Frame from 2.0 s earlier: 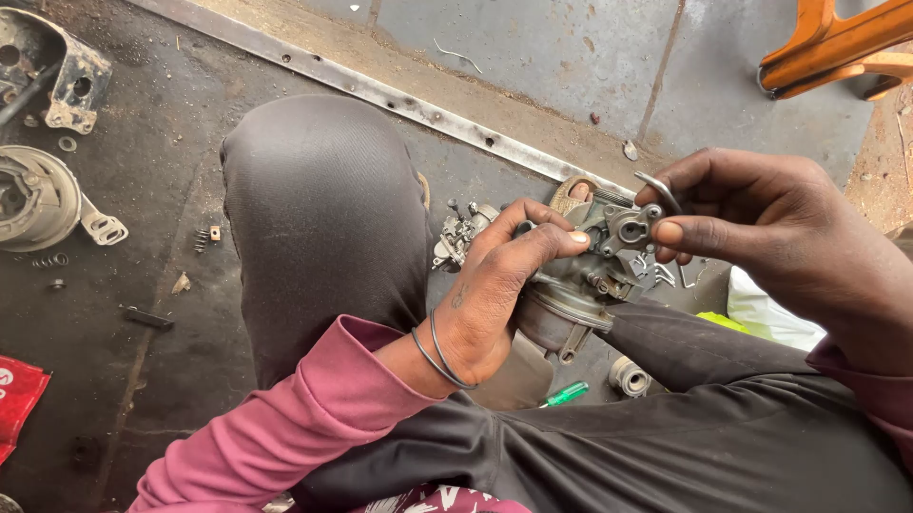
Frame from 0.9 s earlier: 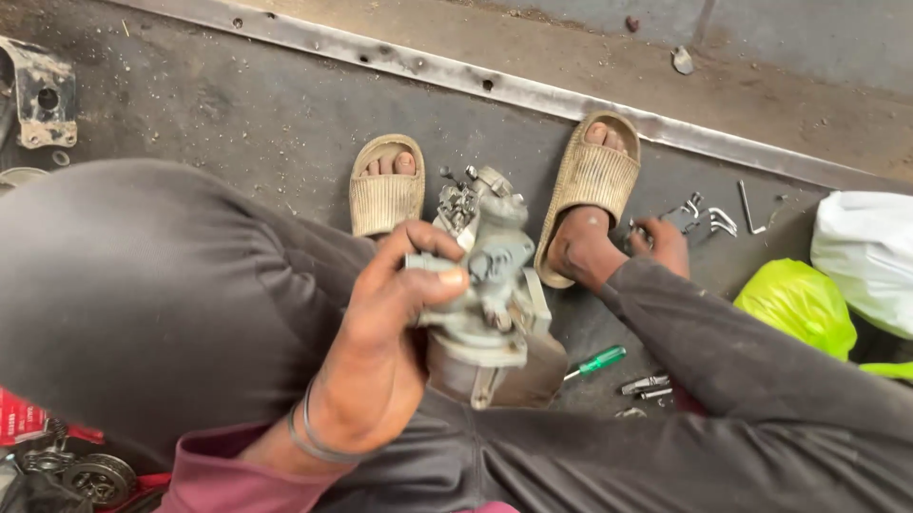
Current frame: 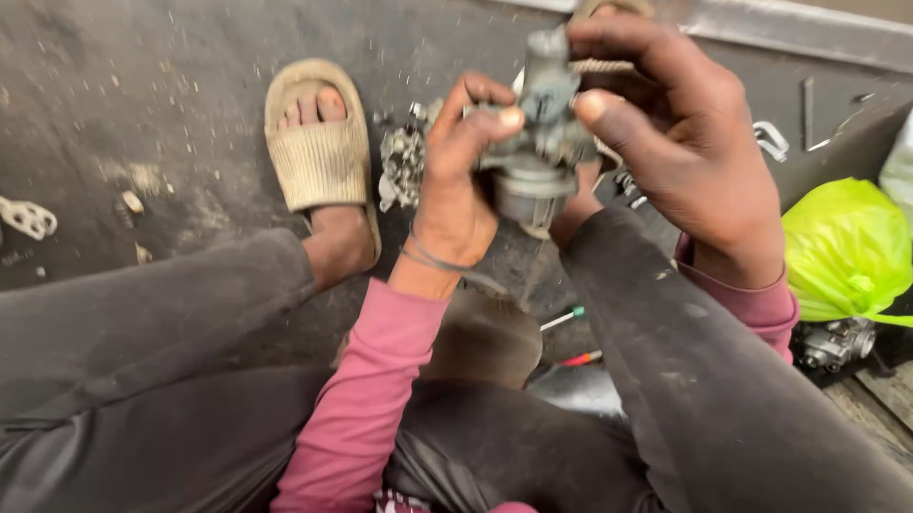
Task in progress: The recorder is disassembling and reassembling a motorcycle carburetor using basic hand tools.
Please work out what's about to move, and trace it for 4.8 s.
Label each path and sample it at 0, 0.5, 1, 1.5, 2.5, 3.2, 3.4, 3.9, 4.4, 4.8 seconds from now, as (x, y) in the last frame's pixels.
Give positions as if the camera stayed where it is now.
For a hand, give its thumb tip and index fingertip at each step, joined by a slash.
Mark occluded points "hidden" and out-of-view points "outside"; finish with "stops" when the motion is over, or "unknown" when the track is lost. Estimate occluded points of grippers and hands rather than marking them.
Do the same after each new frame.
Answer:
grey carburetor body with float bowl: (542, 135) (538, 142) (537, 151) (531, 152) (529, 152) (535, 154) (535, 155) (533, 156) (540, 158) (555, 170)
left hand: (503, 121)/(506, 106) (510, 124)/(512, 133) (514, 136)/(503, 133) (521, 139)/(505, 137) (519, 132)/(509, 114) (526, 139)/(514, 122) (525, 137)/(516, 124) (522, 135)/(510, 141) (544, 142)/(523, 136) (557, 167)/(529, 146)
right hand: (587, 96)/(586, 31) (546, 113)/(557, 58) (549, 116)/(561, 77) (556, 120)/(561, 89) (561, 127)/(561, 101) (553, 123)/(563, 106) (552, 122)/(562, 99) (554, 117)/(562, 107) (559, 121)/(569, 110) (587, 147)/(597, 102)

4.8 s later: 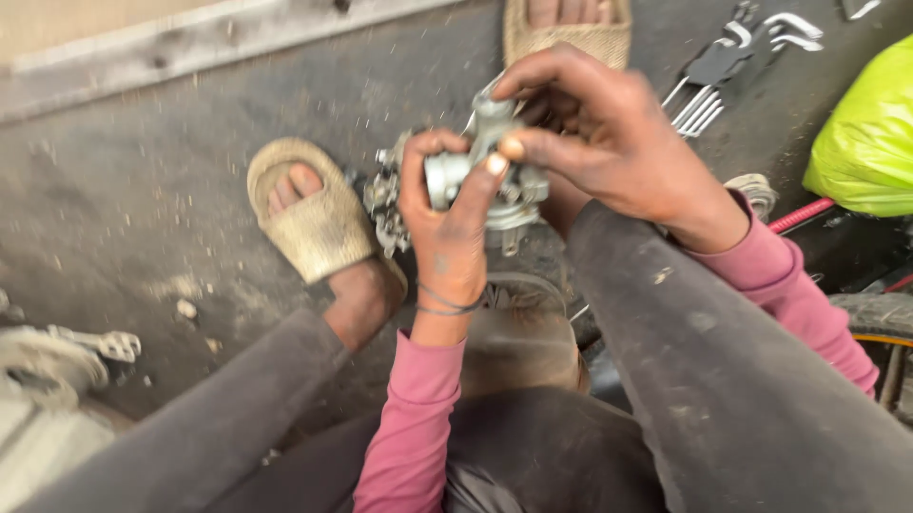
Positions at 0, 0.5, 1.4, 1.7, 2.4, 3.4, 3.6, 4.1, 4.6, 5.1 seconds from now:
grey carburetor body with float bowl: (492, 174) (489, 153) (487, 156) (497, 158) (508, 163) (509, 140) (503, 138) (502, 144) (508, 147) (506, 151)
small metal carburetor cover plate: hidden hidden (651, 162) (660, 113) (586, 154) (543, 85) (540, 87) (559, 131) (688, 142) (634, 94)
left hand: (496, 165)/(460, 151) (480, 142)/(447, 132) (479, 147)/(447, 136) (490, 148)/(458, 135) (511, 157)/(482, 143) (460, 141)/(463, 128) (452, 139)/(450, 111) (455, 139)/(459, 124) (451, 137)/(453, 116) (458, 138)/(462, 118)
right hand: (515, 140)/(508, 84) (656, 154)/(670, 133) (652, 180)/(665, 183) (674, 135)/(693, 117) (656, 122)/(635, 122) (577, 133)/(589, 115) (583, 139)/(591, 123) (597, 145)/(603, 111) (739, 149)/(719, 120) (691, 82)/(641, 85)

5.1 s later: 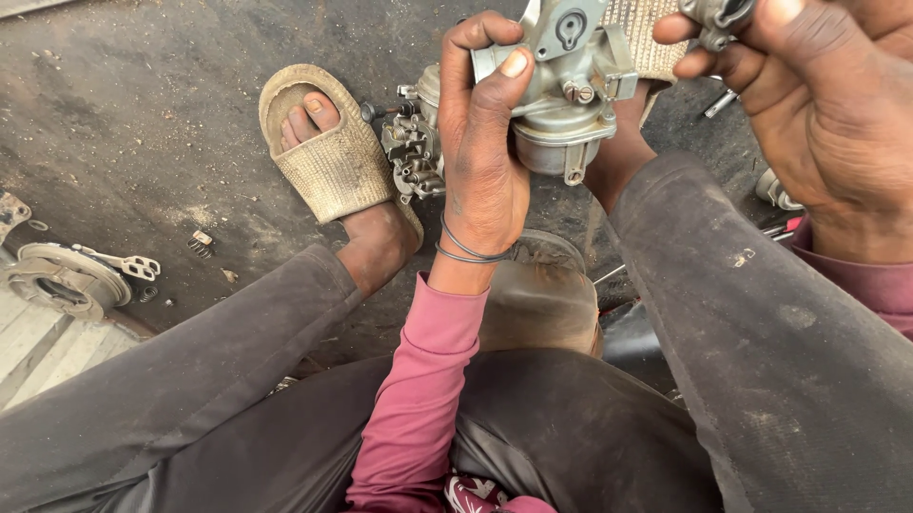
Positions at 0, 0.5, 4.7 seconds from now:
grey carburetor body with float bowl: (561, 88) (560, 98) (539, 109)
small metal carburetor cover plate: (720, 14) (663, 43) (552, 63)
left hand: (508, 71)/(512, 51) (515, 83)/(519, 67) (515, 91)/(499, 69)
right hand: outside/(731, 3) (725, 46)/(726, 33) (782, 57)/(793, 21)

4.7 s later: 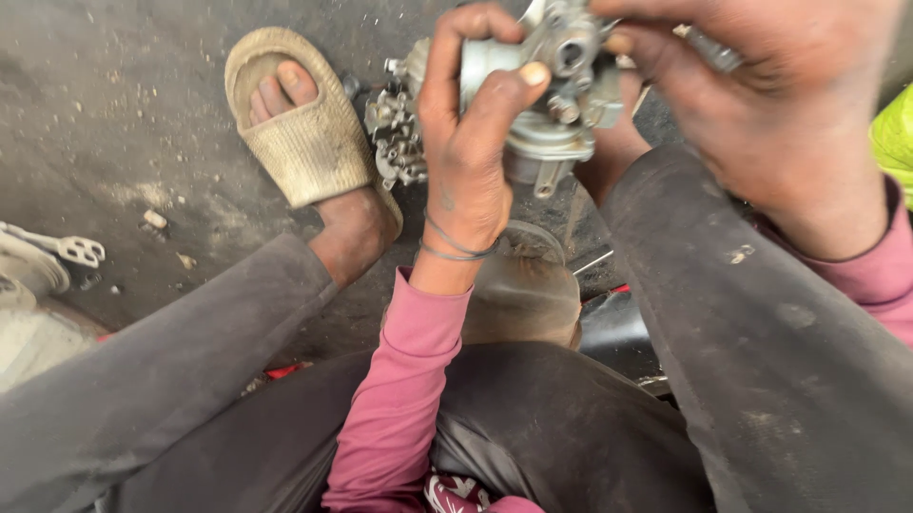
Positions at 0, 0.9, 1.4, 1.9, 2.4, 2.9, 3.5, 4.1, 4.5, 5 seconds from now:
grey carburetor body with float bowl: (549, 100) (520, 115) (552, 464) hidden hidden hidden hidden hidden hidden hidden
small metal carburetor cover plate: (571, 51) (527, 68) (603, 450) hidden hidden hidden hidden hidden hidden hidden
left hand: (528, 78)/(510, 53) (480, 100)/(470, 59) (449, 473)/(471, 406) unknown
right hand: (800, 68)/(820, 33) (646, 37)/(639, 42) outside unknown

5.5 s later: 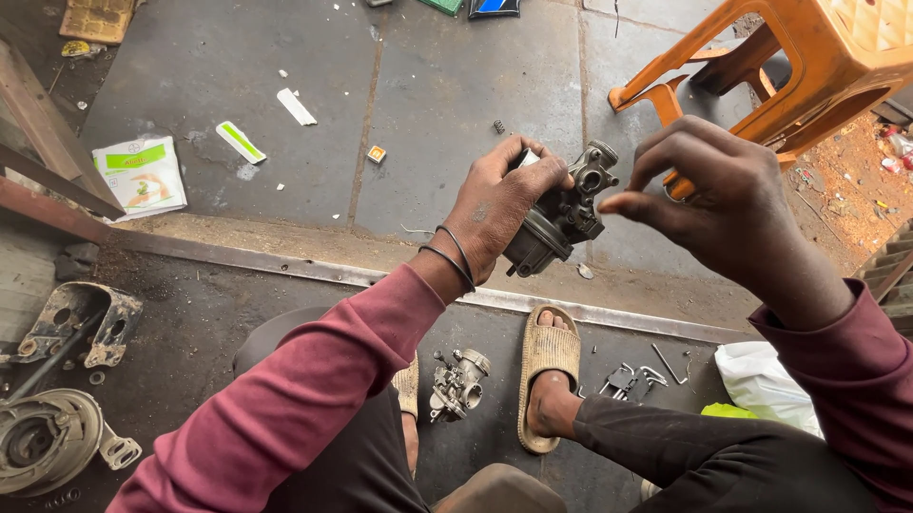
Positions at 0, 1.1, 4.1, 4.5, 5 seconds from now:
grey carburetor body with float bowl: (558, 214) (560, 216) hidden (545, 197) (547, 196)
small metal carburetor cover plate: (591, 178) (592, 188) hidden (582, 197) (587, 206)
right hand: (611, 212)/(643, 186) (613, 211)/(632, 192) (599, 326)/(598, 322) (672, 239)/(670, 227) (605, 231)/(602, 221)

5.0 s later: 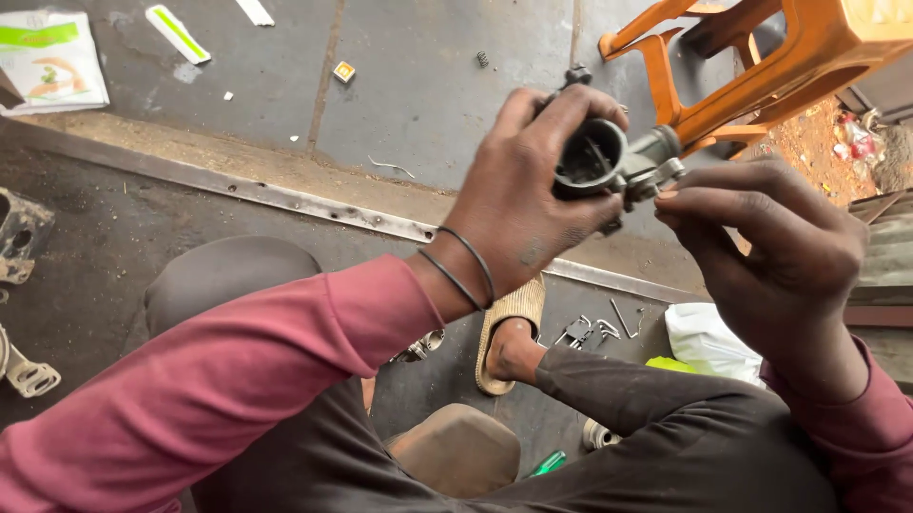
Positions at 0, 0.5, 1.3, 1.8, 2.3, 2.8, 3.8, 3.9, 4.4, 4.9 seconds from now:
grey carburetor body with float bowl: (611, 160) (617, 150) (611, 151) (612, 152) (609, 143) (609, 140) (589, 201) (590, 203) (576, 202) (568, 207)
small metal carburetor cover plate: (656, 177) (661, 162) (655, 168) (651, 171) (656, 143) (657, 138) (642, 166) (633, 167) (623, 176) hidden
small screw: (658, 195) (645, 192) (646, 194) (636, 190) (638, 162) (634, 157) hidden hidden hidden hidden
left hand: (617, 200)/(615, 125) (634, 196)/(619, 103) (638, 198)/(611, 107) (632, 197)/(609, 109) (629, 192)/(597, 103) (628, 188)/(596, 103) (603, 180)/(591, 144) (603, 183)/(593, 147) (591, 183)/(580, 149) (586, 191)/(574, 152)
right hand: (665, 206)/(671, 195) (658, 191)/(664, 190) (652, 199)/(664, 185) (644, 203)/(659, 195) (650, 189)/(671, 176) (646, 176)/(670, 170) (641, 183)/(669, 146) (642, 186)/(654, 158) (618, 197)/(637, 166) (616, 200)/(627, 173)

